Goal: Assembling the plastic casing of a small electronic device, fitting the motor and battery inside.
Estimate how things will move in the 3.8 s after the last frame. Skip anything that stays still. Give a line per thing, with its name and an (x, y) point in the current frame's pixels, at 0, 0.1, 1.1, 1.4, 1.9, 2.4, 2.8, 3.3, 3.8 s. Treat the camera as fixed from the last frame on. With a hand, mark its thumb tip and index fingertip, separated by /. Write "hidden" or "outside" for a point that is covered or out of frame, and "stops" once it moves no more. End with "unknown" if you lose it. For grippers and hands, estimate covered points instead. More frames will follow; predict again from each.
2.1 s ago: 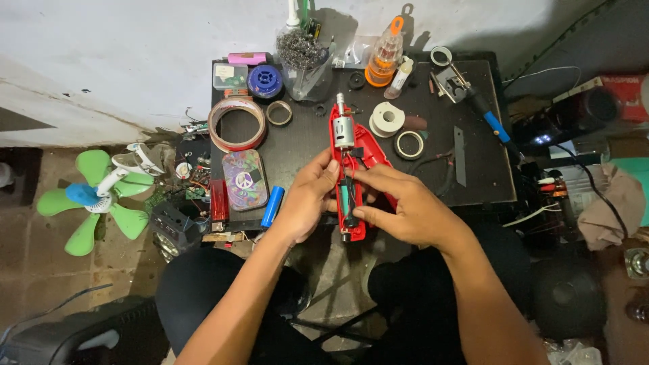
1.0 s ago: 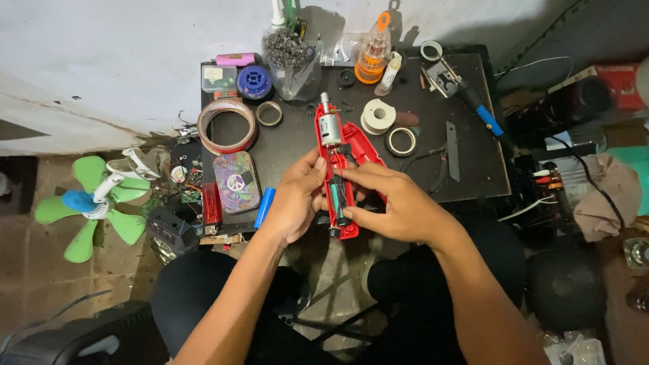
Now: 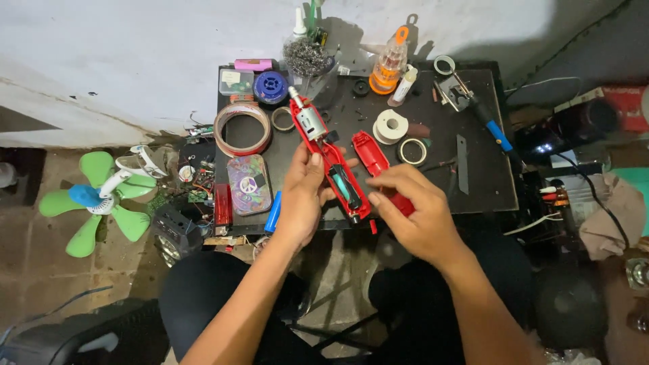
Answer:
red casing half with motor and battery: (330, 159) (326, 158) (313, 152) stops
left hand: (317, 155)/(321, 136) (315, 154)/(316, 135) (322, 156)/(295, 130) (331, 163)/(295, 133) (329, 161)/(293, 132) (337, 167)/(295, 136) (336, 168)/(295, 136) (333, 167)/(292, 138) (331, 164)/(292, 137)
right hand: (371, 196)/(366, 180) (358, 211)/(362, 189) (360, 198)/(358, 192) stops

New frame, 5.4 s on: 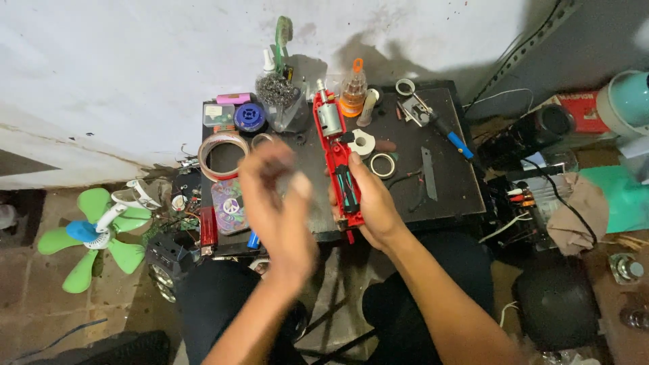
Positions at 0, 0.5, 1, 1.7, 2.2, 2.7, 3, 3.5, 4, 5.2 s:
red casing half with motor and battery: (338, 158) (344, 146) (366, 142) (376, 140) (377, 138) (360, 125) (342, 116) (329, 129) (307, 125) (313, 125)
right hand: (353, 154)/(327, 175) (359, 145)/(328, 163) (388, 137)/(346, 154) (402, 137)/(355, 153) (403, 136)/(356, 152) (387, 117)/(344, 139) (374, 103)/(325, 134) (354, 116)/(319, 144) (350, 142)/(339, 158) (322, 179)/(319, 153)

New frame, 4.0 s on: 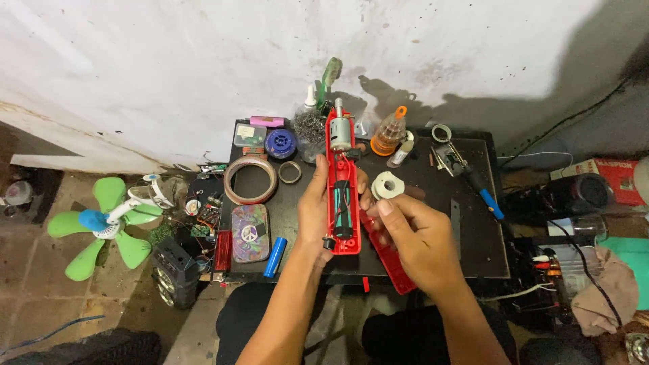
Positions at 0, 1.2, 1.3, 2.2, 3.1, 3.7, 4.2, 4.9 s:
red casing half with motor and battery: (343, 178) (350, 180) (350, 181) (349, 181) (327, 176) (313, 177) stops
left hand: (316, 148)/(365, 185) (330, 159)/(367, 187) (330, 161)/(367, 187) (329, 158)/(363, 186) (303, 164)/(334, 143) (288, 173)/(309, 142) (291, 179)/(306, 144) (293, 175)/(315, 146)
right hand: (385, 202)/(369, 213) (351, 242)/(353, 214) (352, 241)/(353, 214) (342, 252)/(339, 235) (359, 243)/(355, 236) (367, 240)/(368, 225) (365, 240)/(364, 230) (376, 240)/(375, 226)

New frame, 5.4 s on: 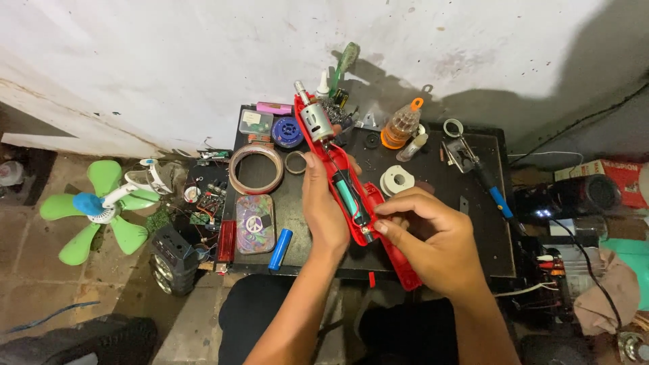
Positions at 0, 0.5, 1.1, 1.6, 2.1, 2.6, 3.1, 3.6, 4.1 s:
red casing half with motor and battery: (335, 165) (345, 171) (356, 171) (355, 169) (352, 168) (324, 163) (314, 166) (308, 166) (309, 166)
left hand: (308, 156)/(336, 129) (321, 149)/(363, 138) (333, 147)/(377, 185) (329, 151)/(373, 152) (327, 150)/(366, 135) (299, 157)/(324, 128) (290, 164)/(310, 128) (288, 172)/(300, 130) (290, 171)/(299, 130)
right hand: (379, 225)/(377, 215) (374, 227)/(371, 218) (366, 237)/(369, 218) (366, 232)/(368, 215) (372, 230)/(369, 214) (369, 237)/(368, 222) (371, 228)/(370, 218) (367, 227)/(364, 219) (368, 227)/(364, 218)

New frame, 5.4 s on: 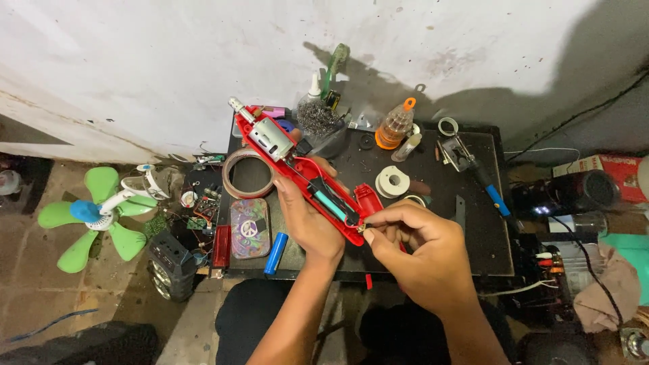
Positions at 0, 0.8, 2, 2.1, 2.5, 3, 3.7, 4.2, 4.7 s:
red casing half with motor and battery: (301, 174) (300, 175) (311, 171) (311, 171) (308, 171) (313, 172) (308, 167) (308, 168) (313, 169)
left hand: (276, 178)/(295, 138) (279, 179)/(289, 136) (288, 170)/(304, 133) (288, 171)/(304, 133) (285, 172)/(300, 133) (291, 172)/(307, 138) (282, 166)/(302, 134) (282, 166)/(306, 135) (287, 160)/(317, 140)
right hand: (368, 232)/(365, 224) (365, 236)/(362, 227) (365, 235)/(362, 228) (366, 235)/(362, 228) (364, 236)/(359, 229) (360, 237)/(359, 234) (355, 238)/(355, 230) (353, 239)/(355, 236) (352, 236)/(356, 238)

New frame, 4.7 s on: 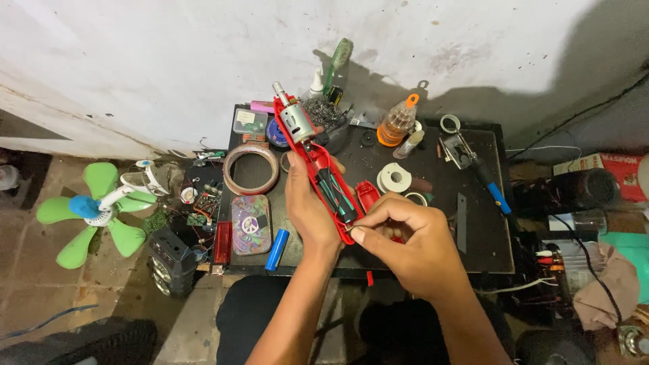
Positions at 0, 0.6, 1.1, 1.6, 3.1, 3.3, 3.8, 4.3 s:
red casing half with motor and battery: (316, 165) (332, 165) (345, 172) (345, 174) (346, 179) stops
left hand: (290, 156)/(321, 136) (306, 146)/(351, 169) (316, 142)/(357, 169) (319, 142)/(358, 169) (319, 153)/(351, 172) (320, 154)/(352, 173) (326, 154)/(357, 174) (327, 152)/(364, 177)
right hand: (355, 232)/(359, 234) (362, 225)/(360, 224) (352, 226)/(355, 219) (350, 225)/(354, 216) (350, 235)/(346, 239) (351, 237)/(346, 241) (354, 240)/(350, 243) (353, 248)/(351, 248)

